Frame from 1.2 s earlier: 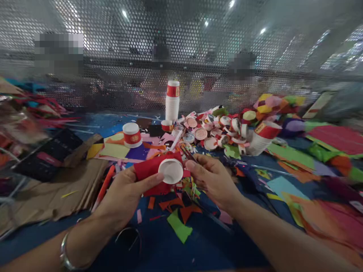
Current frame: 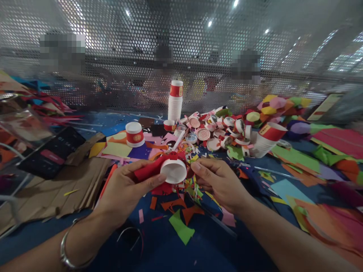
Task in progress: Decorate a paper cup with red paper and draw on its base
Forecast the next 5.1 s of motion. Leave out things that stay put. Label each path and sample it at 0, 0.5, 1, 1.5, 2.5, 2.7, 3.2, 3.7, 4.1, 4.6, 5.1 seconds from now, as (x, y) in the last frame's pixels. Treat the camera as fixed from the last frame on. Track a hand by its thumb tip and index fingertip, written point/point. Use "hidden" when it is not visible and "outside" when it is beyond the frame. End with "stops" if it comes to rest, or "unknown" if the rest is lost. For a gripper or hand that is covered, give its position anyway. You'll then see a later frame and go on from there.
white paper cup base: (174, 171) (173, 171) (170, 171) (169, 173) (177, 195) (172, 193) (173, 201) (172, 188) (175, 188) (173, 188) (173, 184)
red paper sheet: (153, 168) (152, 167) (151, 166) (151, 166) (161, 186) (158, 182) (157, 185) (156, 172) (156, 177) (156, 179) (153, 175)
small metal snips: (190, 164) (189, 164) (189, 164) (191, 159) (193, 172) (191, 173) (195, 172) (196, 165) (194, 171) (192, 175) (192, 171)
left hand: (168, 174)/(163, 162) (168, 173)/(165, 161) (165, 172)/(163, 161) (167, 174)/(161, 159) (171, 195)/(181, 171) (166, 191)/(175, 168) (168, 200)/(176, 169) (167, 187)/(166, 154) (166, 183)/(173, 169) (166, 184)/(175, 170) (158, 181)/(175, 172)
right hand: (190, 163)/(200, 180) (191, 163)/(201, 181) (191, 165)/(196, 179) (194, 161)/(196, 171) (184, 176)/(188, 177) (182, 177)/(187, 176) (184, 176)/(191, 177) (190, 171)/(194, 175) (185, 179)/(188, 179) (183, 184)/(182, 174) (186, 179)/(186, 174)

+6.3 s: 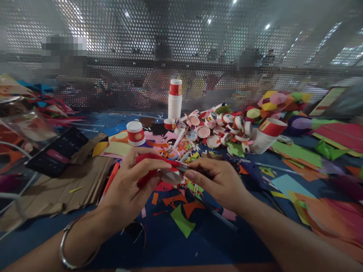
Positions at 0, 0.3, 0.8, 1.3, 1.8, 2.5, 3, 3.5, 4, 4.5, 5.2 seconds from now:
white paper cup base: (171, 176) (171, 177) (172, 178) (169, 175) (169, 176) (168, 181) (168, 182) (168, 183) (168, 187) (169, 190) (171, 184)
red paper sheet: (152, 160) (152, 159) (153, 160) (150, 165) (150, 162) (151, 165) (152, 165) (153, 165) (153, 165) (154, 167) (156, 162)
left hand: (156, 174)/(170, 168) (157, 175)/(171, 168) (155, 173)/(171, 169) (159, 174)/(156, 150) (163, 175)/(148, 138) (165, 178)/(153, 141) (164, 179)/(152, 140) (164, 179)/(153, 141) (162, 179)/(154, 141) (164, 184)/(157, 143) (161, 164)/(158, 148)
right hand: (184, 174)/(185, 179) (185, 174)/(186, 181) (185, 173)/(185, 180) (185, 171)/(185, 180) (186, 172)/(190, 181) (187, 171)/(195, 184) (186, 173)/(198, 187) (185, 173)/(200, 186) (187, 175)/(208, 186) (185, 177)/(203, 189) (186, 171)/(203, 187)

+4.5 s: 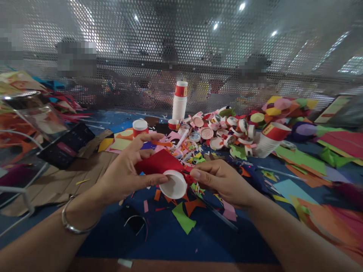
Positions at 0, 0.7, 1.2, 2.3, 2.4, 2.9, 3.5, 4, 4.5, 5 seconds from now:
white paper cup base: (173, 184) (175, 179) (179, 174) (176, 162) (176, 163) (175, 162) (177, 164) (177, 163) (177, 165) (177, 168)
red paper sheet: (159, 162) (161, 158) (165, 155) (172, 143) (172, 142) (174, 142) (175, 143) (175, 142) (178, 144) (181, 147)
small metal snips: (188, 170) (189, 165) (195, 163) (194, 157) (194, 158) (194, 159) (194, 161) (195, 161) (193, 163) (193, 166)
left hand: (169, 178)/(162, 140) (167, 159)/(163, 145) (174, 181)/(177, 168) (172, 170)/(167, 156) (171, 169)/(166, 157) (170, 163)/(166, 159) (172, 166)/(167, 163) (172, 167)/(168, 163) stops
right hand: (189, 172)/(206, 186) (190, 167)/(206, 184) (194, 161)/(204, 180) (196, 157)/(209, 174) (196, 157)/(205, 174) (196, 158)/(208, 174) (197, 157)/(210, 174) (197, 157)/(213, 174) (195, 159)/(208, 175) (194, 161)/(202, 175)

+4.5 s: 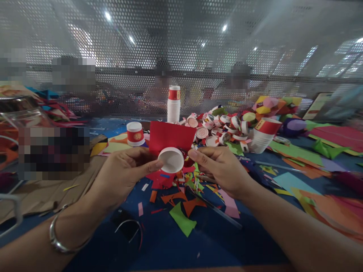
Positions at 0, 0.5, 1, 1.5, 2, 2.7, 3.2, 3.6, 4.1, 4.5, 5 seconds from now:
white paper cup base: (171, 160) (172, 163) (172, 164) (171, 182) (172, 172) (161, 155) (160, 152) (164, 156) (171, 166) stops
red paper sheet: (171, 138) (175, 141) (175, 141) (168, 165) (173, 156) (162, 139) (165, 134) (171, 135) (178, 142) stops
small metal snips: (187, 156) (188, 160) (188, 160) (192, 149) (194, 150) (182, 154) (187, 151) (183, 156) hidden hidden hidden
left hand: (166, 162)/(163, 157) (167, 163)/(165, 159) (166, 159)/(168, 157) (169, 168)/(165, 160) (176, 178)/(171, 154) (163, 156)/(158, 153) (163, 155)/(158, 152) (165, 158)/(158, 153) (172, 168)/(167, 164) stops
right hand: (189, 151)/(205, 169) (188, 153)/(199, 170) (188, 153)/(197, 170) (188, 152)/(192, 165) (184, 159)/(190, 161) (186, 158)/(190, 168) (191, 152)/(194, 168) (186, 151)/(192, 168) (186, 156)/(187, 172) stops

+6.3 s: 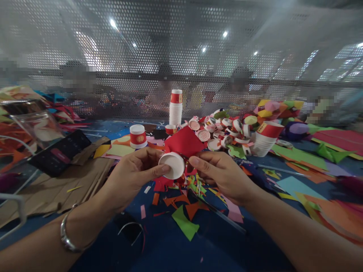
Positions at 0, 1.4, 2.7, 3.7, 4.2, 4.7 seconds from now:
white paper cup base: (171, 165) (171, 167) (170, 168) (169, 165) (172, 165) (169, 158)
red paper sheet: (184, 143) (186, 149) (189, 156) (181, 175) (180, 176) (182, 201)
left hand: (171, 167)/(167, 158) (168, 163)/(169, 154) (166, 164)/(162, 144) (165, 158)/(160, 142) (168, 160)/(163, 144) (167, 158)/(163, 147)
right hand: (189, 158)/(197, 175) (188, 161)/(197, 176) (186, 163)/(193, 177) (191, 155)/(194, 168) (184, 165)/(187, 166) (189, 157)/(190, 170)

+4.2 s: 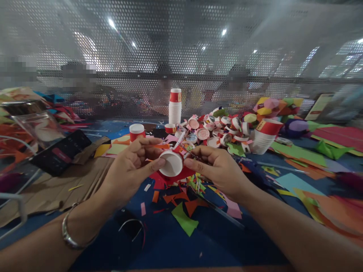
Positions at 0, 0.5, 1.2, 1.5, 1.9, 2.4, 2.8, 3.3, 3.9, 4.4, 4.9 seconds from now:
white paper cup base: (171, 163) (168, 156) (174, 165) (176, 167) (173, 166) (173, 167) (174, 166) (175, 171) (170, 171) (161, 159) (157, 160)
red paper sheet: (179, 174) (181, 198) stops
small metal snips: (191, 154) (186, 153) (187, 156) (187, 155) (190, 151) (193, 155) (194, 156) (193, 157) (216, 131) (195, 151) (196, 155)
left hand: (166, 158)/(162, 143) (166, 155)/(162, 145) (174, 168)/(167, 161) (176, 173)/(167, 166) (170, 161)/(167, 152) (168, 163)/(159, 143) (177, 175)/(172, 171) (172, 172)/(173, 171) (173, 167)/(172, 168) (162, 156)/(161, 154) (159, 157)/(162, 155)
right hand: (182, 163)/(186, 163) (187, 154)/(189, 167) (185, 161)/(189, 173) (186, 159)/(192, 174) (191, 150)/(198, 165) (180, 166)/(185, 162) (182, 166)/(186, 164) (182, 167)/(184, 163) (206, 136)/(211, 145) (193, 154)/(200, 159) (190, 160)/(196, 164)

